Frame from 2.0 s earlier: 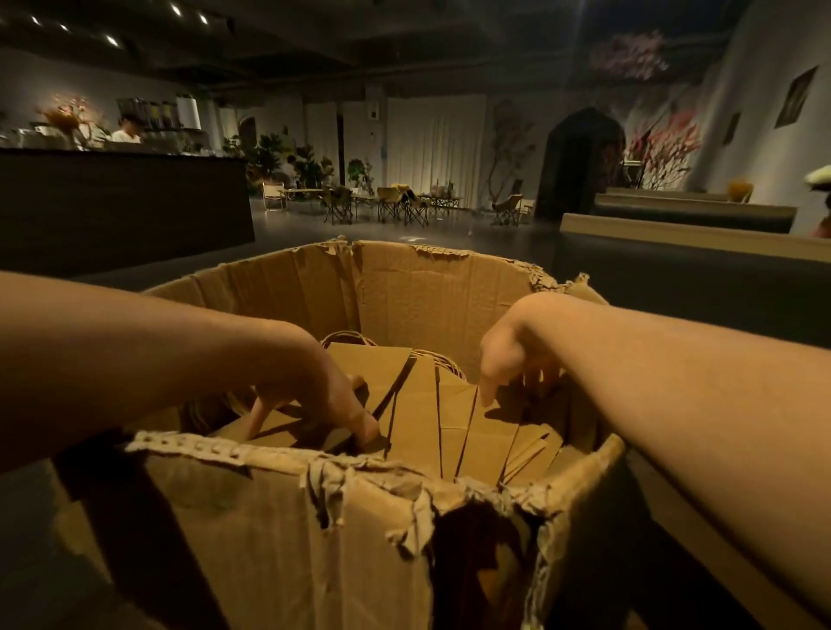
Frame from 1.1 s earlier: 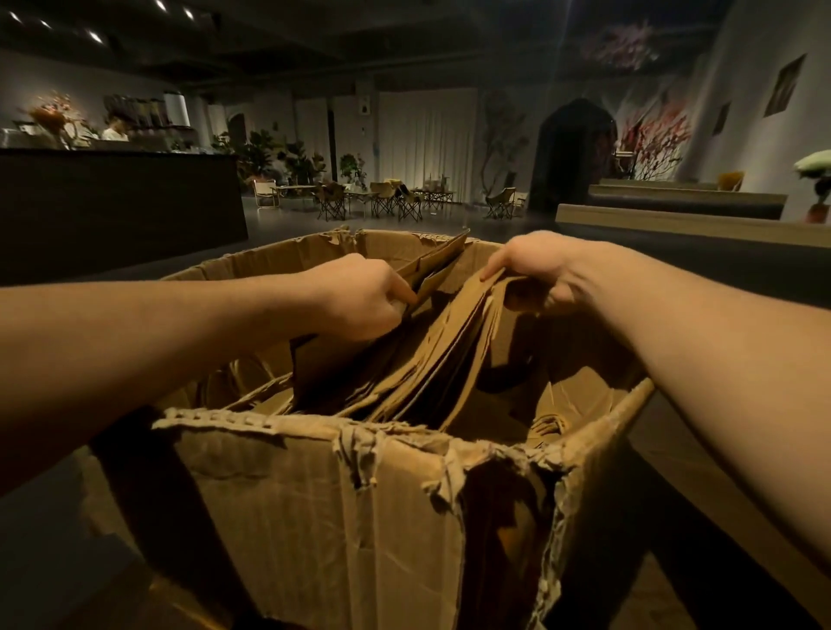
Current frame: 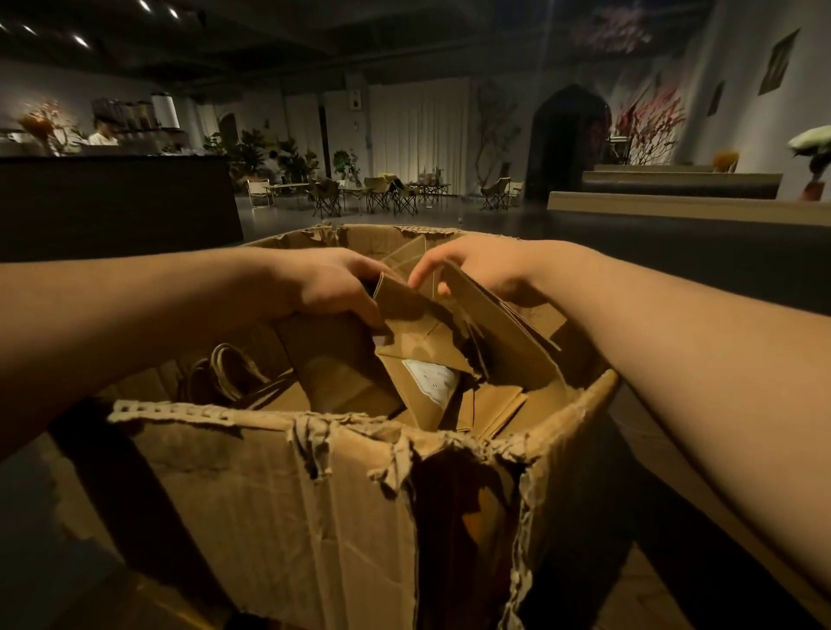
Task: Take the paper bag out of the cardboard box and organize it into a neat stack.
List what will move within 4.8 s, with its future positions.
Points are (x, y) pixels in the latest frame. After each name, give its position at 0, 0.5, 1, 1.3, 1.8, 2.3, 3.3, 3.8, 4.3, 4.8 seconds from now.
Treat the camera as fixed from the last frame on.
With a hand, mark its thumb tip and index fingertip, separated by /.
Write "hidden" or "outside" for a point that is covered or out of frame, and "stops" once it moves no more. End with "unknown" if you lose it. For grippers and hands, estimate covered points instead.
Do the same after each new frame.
wide brown paper bag: (506, 340) (505, 324) (468, 288) (470, 226) hidden outside outside outside outside outside
bunch of narrow brown paper bags: (383, 351) (407, 363) (382, 319) (350, 310) (438, 43) outside outside outside outside outside
left hand: (380, 321)/(410, 290) (421, 336)/(428, 340) (401, 243)/(433, 244) (442, 177)/(448, 171) unknown
right hand: (440, 293)/(406, 287) (437, 239)/(430, 254) (421, 134)/(403, 155) outside/(418, 18) outside outside outside outside outside outside

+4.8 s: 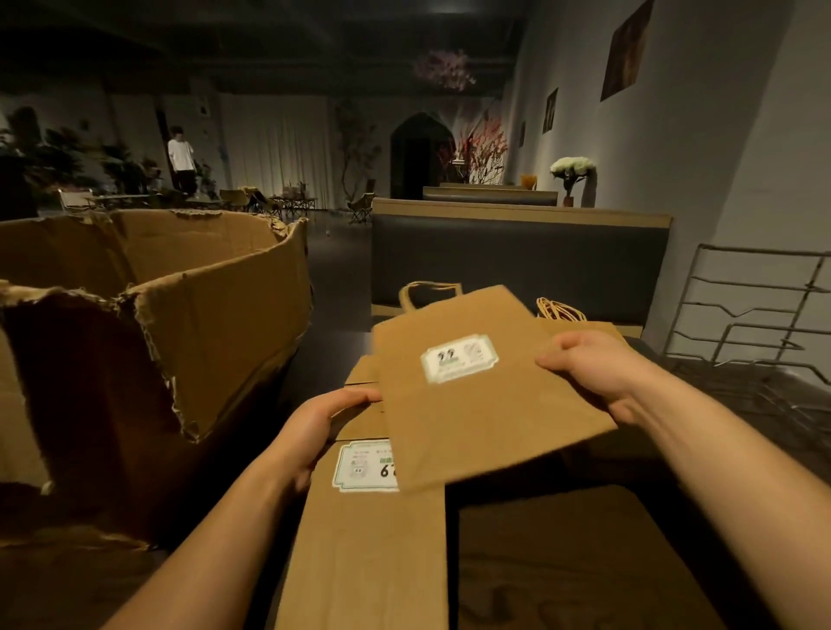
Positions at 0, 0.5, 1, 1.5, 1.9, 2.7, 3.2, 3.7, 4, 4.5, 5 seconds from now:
wide brown paper bag: (483, 386) (512, 341) (461, 400) (475, 385) stops
bunch of narrow brown paper bags: (370, 520) (349, 460) (402, 485) (422, 475) (427, 427) (446, 449) (443, 430) (429, 417) (431, 437) (443, 464) (461, 365)
left hand: (373, 389)/(379, 404) (328, 395)/(335, 389) (359, 399)/(376, 378) (362, 372)/(368, 364) (364, 383)/(375, 380) (397, 384)/(416, 388) (387, 383)/(406, 391) (392, 389)/(407, 389) (395, 393)/(410, 397) (360, 397)/(372, 400) (382, 389)/(385, 381)
right hand: (536, 361)/(528, 369) (572, 328)/(565, 326) (481, 404)/(489, 367) (441, 438)/(433, 433) (526, 376)/(489, 383) (482, 401)/(469, 405) (510, 391)/(492, 390) (490, 399)/(467, 390) (468, 429)/(440, 419) (478, 439)/(447, 433) (470, 407)/(455, 395)

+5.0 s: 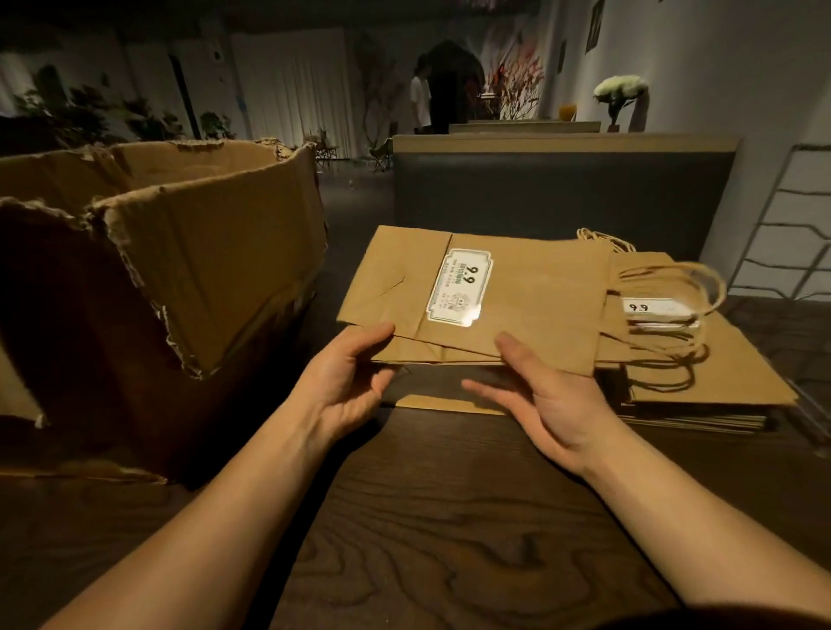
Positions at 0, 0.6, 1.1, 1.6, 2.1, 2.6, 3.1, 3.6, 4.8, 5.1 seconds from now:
bunch of narrow brown paper bags: (487, 299) (466, 279) (462, 276) (521, 254) (657, 325) (634, 318) (630, 231) (656, 267) (697, 251) (687, 249)
thick stack of brown paper bags: (695, 351) (695, 351) (695, 351) (695, 351) (695, 351) (700, 328) (690, 233) (697, 260) (729, 260) (718, 264)
left hand: (398, 327)/(402, 319) (419, 315)/(458, 321) (448, 365)/(445, 318) (524, 329)/(484, 266) (661, 318)/(619, 302) (610, 300)/(602, 318) (610, 253)/(583, 224) (651, 323)/(594, 285) (672, 311)/(616, 282) (677, 307)/(616, 277)
right hand: (496, 343)/(480, 332) (508, 241)/(509, 218) (465, 344)/(480, 332) (551, 271)/(560, 217) (686, 313)/(687, 310) (647, 316)/(649, 326) (641, 237)/(657, 231) (660, 309)/(637, 294) (665, 313)/(665, 326) (667, 302)/(663, 312)

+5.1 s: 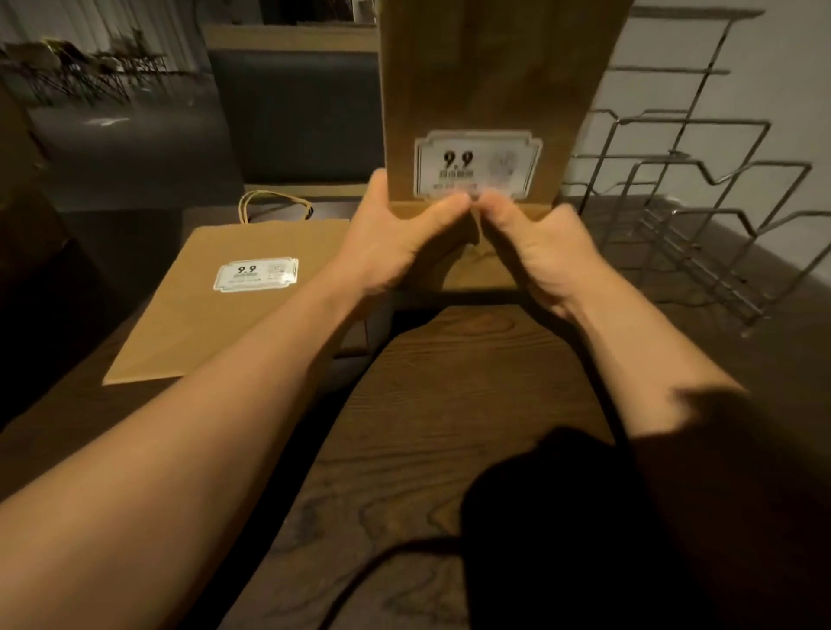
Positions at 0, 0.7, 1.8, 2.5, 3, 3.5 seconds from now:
bunch of narrow brown paper bags: (487, 130) (472, 139) hidden hidden hidden hidden
thick stack of brown paper bags: (487, 130) (471, 141) (496, 216) stops
left hand: (475, 201)/(429, 176) (472, 181)/(439, 190) (292, 99)/(236, 56) outside outside outside
right hand: (471, 197)/(476, 212) (472, 192)/(472, 203) (320, 20)/outside outside outside outside

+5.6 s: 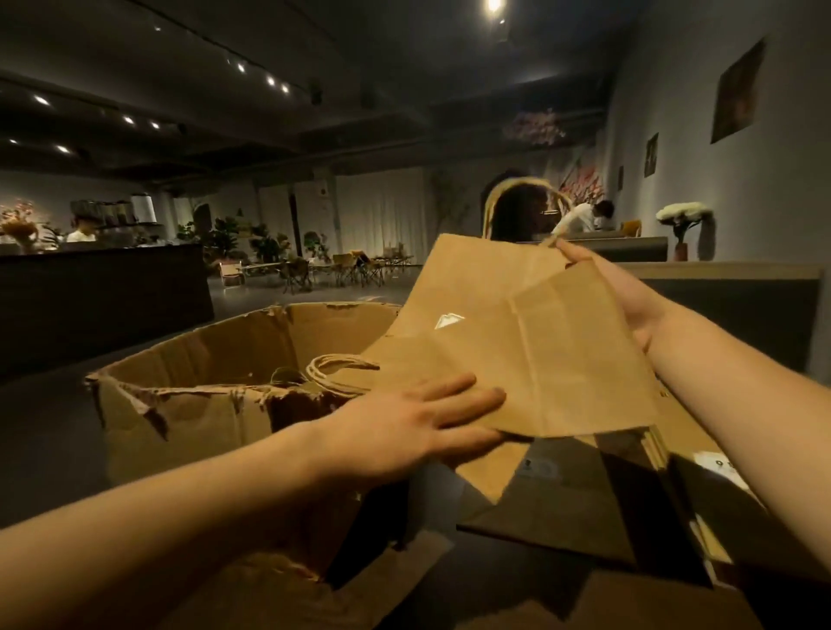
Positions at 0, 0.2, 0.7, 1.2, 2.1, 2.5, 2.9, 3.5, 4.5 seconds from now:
wide brown paper bags with labels: (487, 286) (551, 329) (628, 463) (587, 479) (567, 485) (557, 483) (570, 482) (574, 494) (617, 538)
small bunch of narrow brown paper bags: (532, 370) (590, 417) (601, 438) (519, 405) (471, 410) (475, 412) (485, 413) (506, 442) (547, 443)
left hand: (446, 445)/(498, 424) (507, 497)/(562, 477) (598, 513)/(587, 453) (506, 449)/(499, 405) (450, 448)/(444, 407) (450, 445)/(442, 409) (450, 446)/(444, 412) (455, 457)/(457, 430) (492, 474)/(456, 419)
right hand: (558, 249)/(526, 266) (613, 322)/(581, 324) (606, 459)/(571, 463) (601, 441)/(580, 421) (609, 473)/(606, 445) (603, 475)/(597, 445) (602, 485)/(575, 452) (606, 490)/(596, 464) (584, 433)/(566, 425)

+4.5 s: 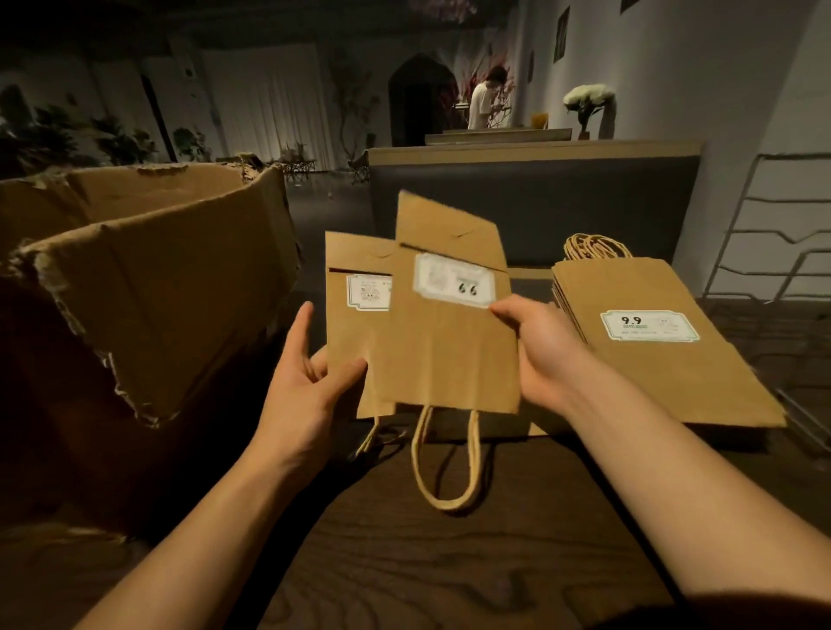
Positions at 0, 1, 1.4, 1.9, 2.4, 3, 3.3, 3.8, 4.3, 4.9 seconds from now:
small bunch of narrow brown paper bags: (435, 312) (436, 287) (457, 314) (471, 303) (395, 360) (419, 320) (458, 347) (438, 491) (474, 490) (474, 490)
left hand: (367, 362)/(323, 301) (416, 406)/(372, 424) (364, 381)/(373, 360) (306, 333)/(336, 335) (348, 352)/(347, 330) (426, 401)/(404, 336) (444, 427)/(432, 365) (379, 539)/(426, 446) (407, 519)/(450, 470) outside/(2, 144)
right hand: (484, 300)/(463, 294) (485, 287)/(495, 257) (567, 239)/(567, 225) (556, 260)/(549, 260) (470, 376)/(454, 363) (466, 408)/(463, 367) (504, 363)/(489, 338) (606, 452)/(608, 333) (729, 513)/(695, 447) (60, 109)/(71, 139)

